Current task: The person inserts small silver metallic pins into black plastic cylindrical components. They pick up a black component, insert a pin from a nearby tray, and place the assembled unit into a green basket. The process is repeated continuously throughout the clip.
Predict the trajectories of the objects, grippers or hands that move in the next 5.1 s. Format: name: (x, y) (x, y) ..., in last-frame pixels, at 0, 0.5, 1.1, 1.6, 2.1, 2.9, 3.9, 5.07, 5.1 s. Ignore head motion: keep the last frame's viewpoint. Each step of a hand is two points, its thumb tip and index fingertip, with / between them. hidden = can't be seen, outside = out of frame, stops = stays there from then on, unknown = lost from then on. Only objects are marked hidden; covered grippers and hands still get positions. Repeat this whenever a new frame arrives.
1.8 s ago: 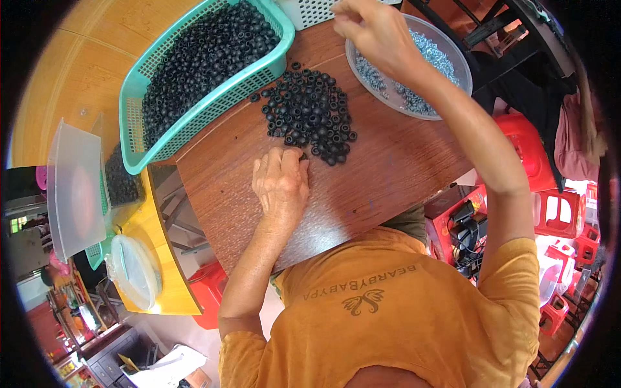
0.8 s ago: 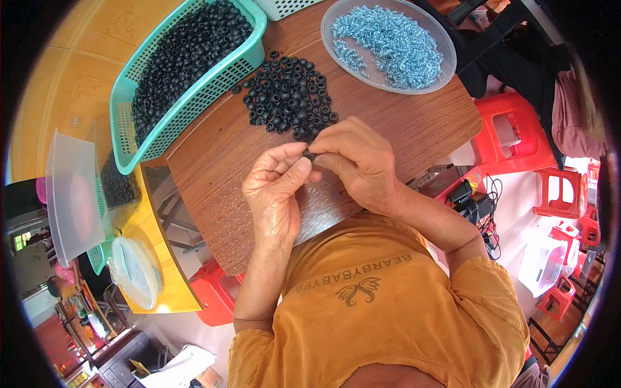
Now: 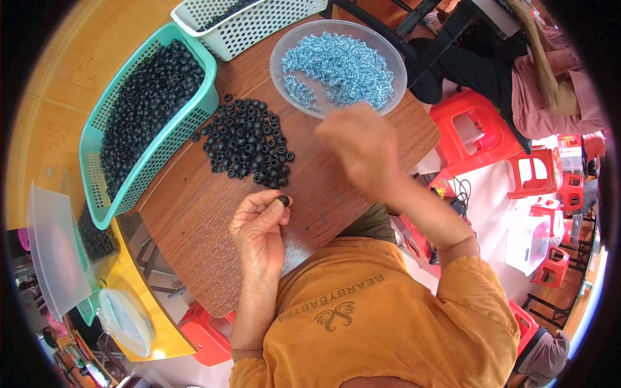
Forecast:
black plastic cylindrical component: (283, 201) (286, 203) (286, 199) (279, 190) (277, 192) (290, 210) (248, 223) (247, 215) (248, 213)
small silver metal pin: hidden hidden (319, 81) (279, 175) (279, 183) hidden hidden hidden hidden
left hand: (279, 201)/(273, 193) (281, 204)/(275, 199) (279, 201)/(275, 193) (272, 196)/(268, 187) (271, 197)/(268, 192) (291, 215)/(284, 201) (244, 229)/(240, 218) (241, 220)/(236, 210) (242, 218)/(237, 208)
right hand: (332, 138)/(325, 131) (326, 86)/(318, 81) (326, 87)/(322, 78) (283, 180)/(278, 167) (287, 188)/(281, 172) (293, 203)/(293, 197) (247, 188)/(249, 184) (268, 210)/(262, 199) (267, 212)/(261, 199)

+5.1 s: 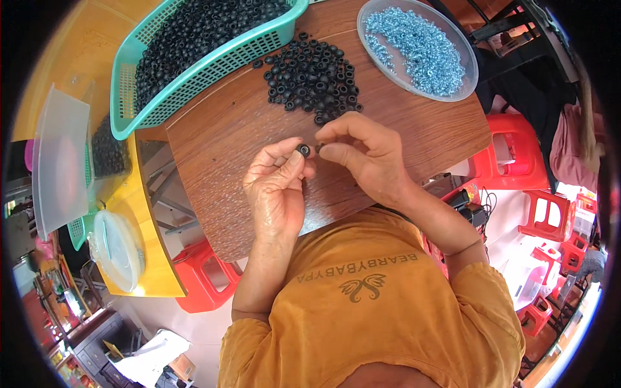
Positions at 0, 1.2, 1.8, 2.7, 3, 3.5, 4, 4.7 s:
black plastic cylindrical component: (304, 150) (332, 148) (334, 148) (348, 146) (349, 153) (351, 163) (386, 56) hidden
left hand: (296, 154)/(292, 142) (325, 151)/(320, 141) (327, 151)/(321, 141) (336, 147)/(335, 144) (338, 146)/(336, 142) (341, 160)/(330, 143) (317, 135)/(322, 115) (308, 135)/(309, 117)
right hand: (326, 153)/(326, 138) (346, 151)/(343, 141) (345, 150)/(343, 139) (350, 152)/(359, 137) (350, 155)/(358, 142) (350, 170)/(359, 151) (381, 68)/(390, 51) outside

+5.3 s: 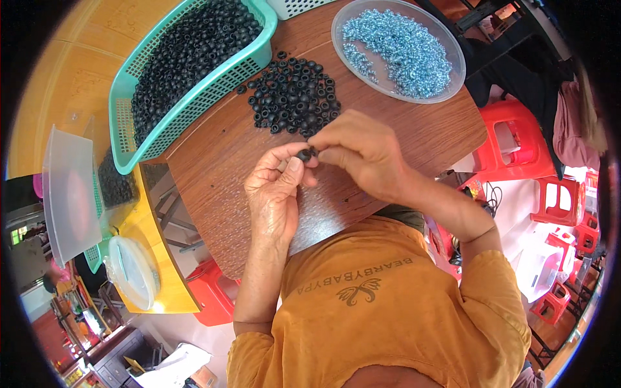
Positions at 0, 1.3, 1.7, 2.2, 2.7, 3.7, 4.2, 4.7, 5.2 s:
black plastic cylindrical component: (304, 155) (323, 158) (323, 158) (330, 151) (321, 149) (292, 176) (291, 176) (291, 176) (301, 172)
small silver metal pin: hidden hidden hidden (376, 61) (325, 143) hidden hidden hidden hidden
left hand: (301, 159)/(303, 147) (320, 158)/(321, 147) (318, 158)/(320, 147) (323, 152)/(329, 141) (311, 148)/(318, 141) (288, 181)/(284, 171) (285, 180)/(282, 170) (287, 179)/(281, 170) (301, 178)/(292, 166)
right hand: (325, 156)/(322, 147) (385, 64)/(380, 60) (380, 66)/(378, 62) (382, 65)/(379, 65) (332, 144)/(331, 137) (333, 155)/(323, 145) (319, 164)/(323, 161) (316, 164)/(316, 157) (317, 173)/(318, 168)

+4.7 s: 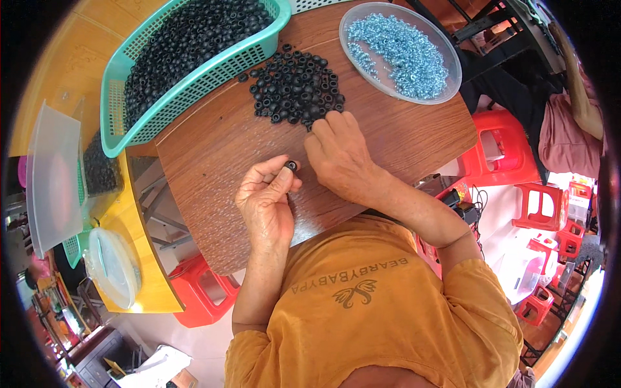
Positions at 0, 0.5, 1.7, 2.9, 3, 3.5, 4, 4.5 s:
black plastic cylindrical component: (290, 166) (303, 162) (322, 157) (338, 153) (340, 154) (327, 153) (328, 150) (332, 161)
left hand: (286, 169)/(281, 160) (302, 168)/(293, 155) (319, 159)/(312, 149) (328, 157)/(323, 150) (331, 158)/(325, 152) (315, 158)/(308, 148) (327, 150)/(306, 130) (331, 165)/(315, 143)
right hand: (316, 156)/(317, 149) (320, 163)/(323, 157) (335, 156)/(333, 149) (337, 164)/(351, 146) (336, 164)/(351, 148) (334, 161)/(335, 137) (332, 157)/(335, 133) (332, 170)/(336, 150)

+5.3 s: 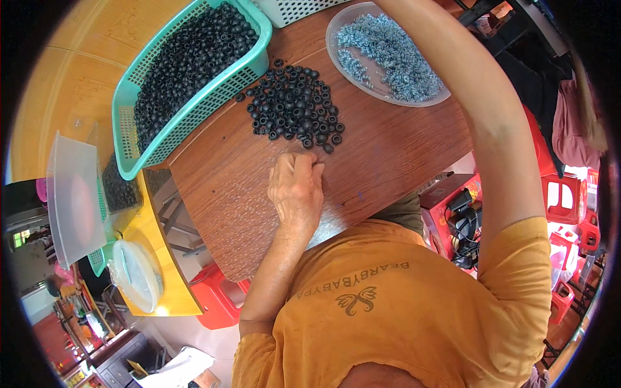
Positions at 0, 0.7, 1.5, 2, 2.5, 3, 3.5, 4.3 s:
black plastic cylindrical component: hidden (309, 166) (325, 171) (323, 169) (319, 163) (316, 162) (313, 163) (314, 182)
small silver metal pin: hidden hidden hidden hidden (347, 101) (316, 153) (312, 159) hidden
left hand: (317, 166)/(313, 157) (302, 172)/(300, 154) (321, 171)/(320, 161) (318, 170)/(319, 160) (310, 166)/(310, 156) (303, 167)/(305, 157) (303, 166)/(301, 158) (309, 186)/(302, 178)
right hand: outside (338, 155)/(335, 145) (385, 67)/(379, 61) (378, 75)/(372, 68) (356, 102)/(350, 96) (324, 156)/(322, 148) (320, 164)/(320, 155) (331, 178)/(325, 169)

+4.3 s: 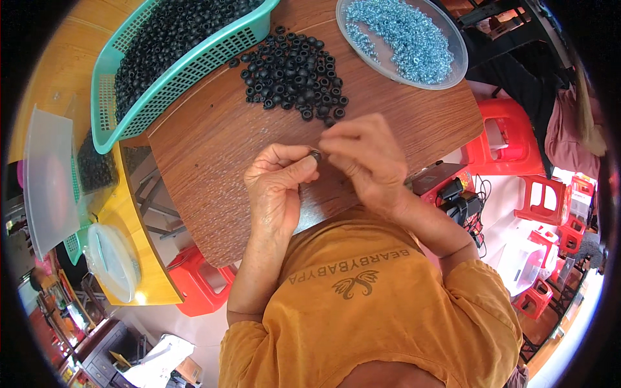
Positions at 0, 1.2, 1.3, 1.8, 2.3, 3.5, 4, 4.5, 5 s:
black plastic cylindrical component: (314, 155) (309, 150) (308, 151) (307, 147) (310, 146) (321, 146) (330, 141) (340, 136) outside
left hand: (309, 159)/(301, 150) (304, 154)/(298, 146) (303, 154)/(297, 146) (301, 151)/(296, 143) (300, 152)/(295, 142) (314, 149)/(300, 137) (326, 152)/(310, 139) (309, 145)/(299, 131) (306, 126)/(306, 110)
right hand: (335, 153)/(330, 141) (324, 126)/(327, 123) (323, 124)/(324, 120) (323, 136)/(329, 127) (325, 148)/(319, 136) (332, 154)/(332, 136) (335, 156)/(340, 143) (340, 145)/(348, 126) outside

